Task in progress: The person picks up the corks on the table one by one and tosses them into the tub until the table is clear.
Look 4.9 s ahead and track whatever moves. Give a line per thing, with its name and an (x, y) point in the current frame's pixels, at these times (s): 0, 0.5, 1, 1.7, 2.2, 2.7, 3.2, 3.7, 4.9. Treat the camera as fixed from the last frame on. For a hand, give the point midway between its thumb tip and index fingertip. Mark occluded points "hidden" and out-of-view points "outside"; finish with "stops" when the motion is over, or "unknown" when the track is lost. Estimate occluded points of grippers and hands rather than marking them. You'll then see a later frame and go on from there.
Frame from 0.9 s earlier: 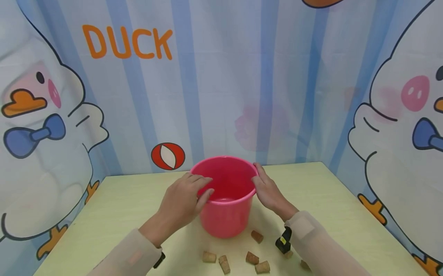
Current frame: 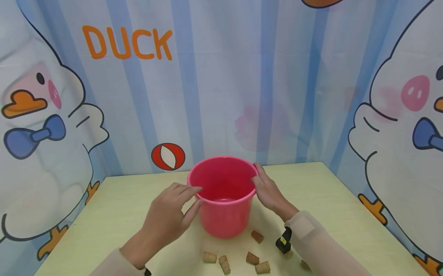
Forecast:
left hand: (204, 192) (197, 197) (197, 206) (204, 216) (205, 225) (207, 233) (212, 240) (213, 247) (208, 247)

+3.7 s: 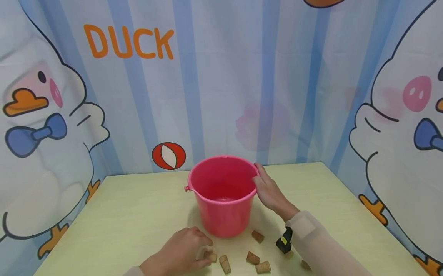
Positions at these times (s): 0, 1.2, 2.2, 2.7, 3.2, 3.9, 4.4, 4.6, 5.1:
light tan cork: (211, 258) (210, 255) (210, 245) (210, 237) (211, 230) (213, 218) (213, 209) (213, 205) (214, 194)
left hand: (214, 246) (209, 247) (214, 241) (214, 233) (216, 225) (217, 214) (216, 207) (216, 203) (216, 192)

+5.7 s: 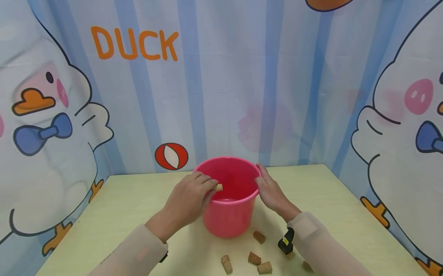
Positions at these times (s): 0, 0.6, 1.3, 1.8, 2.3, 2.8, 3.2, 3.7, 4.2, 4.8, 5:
left hand: (219, 187) (218, 184) (218, 188) (221, 196) (221, 202) (223, 208) (225, 217) (228, 226) (228, 232) (227, 236) (228, 238)

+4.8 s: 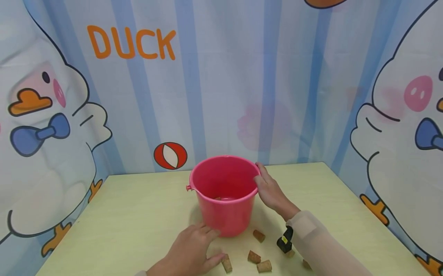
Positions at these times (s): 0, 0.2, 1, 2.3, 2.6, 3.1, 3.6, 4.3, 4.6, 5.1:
light tan cork: (227, 264) (227, 264) (227, 264) (226, 262) (225, 259) (224, 254) (224, 249) (223, 241) (223, 237) (220, 227)
left hand: (227, 235) (227, 237) (226, 250) (223, 255) (225, 254) (227, 249) (230, 241) (230, 233) (229, 230) (225, 220)

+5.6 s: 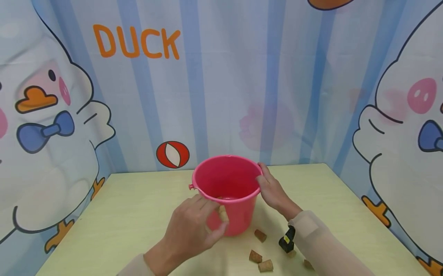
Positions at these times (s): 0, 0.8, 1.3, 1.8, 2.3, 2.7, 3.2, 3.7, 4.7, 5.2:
light tan cork: (223, 214) (218, 193) (217, 185) (218, 182) hidden hidden hidden hidden hidden hidden
left hand: (227, 205) (218, 191) (216, 185) (217, 182) (219, 180) (216, 178) (211, 174) (207, 169) (203, 170) (202, 171)

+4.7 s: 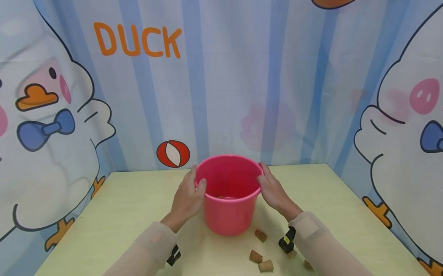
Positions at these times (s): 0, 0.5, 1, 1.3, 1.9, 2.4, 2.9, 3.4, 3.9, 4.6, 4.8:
right hand: (256, 165) (255, 165) (256, 165) (257, 164) (261, 172) (263, 181) (262, 197) (259, 212) (257, 219) (257, 227) (259, 229)

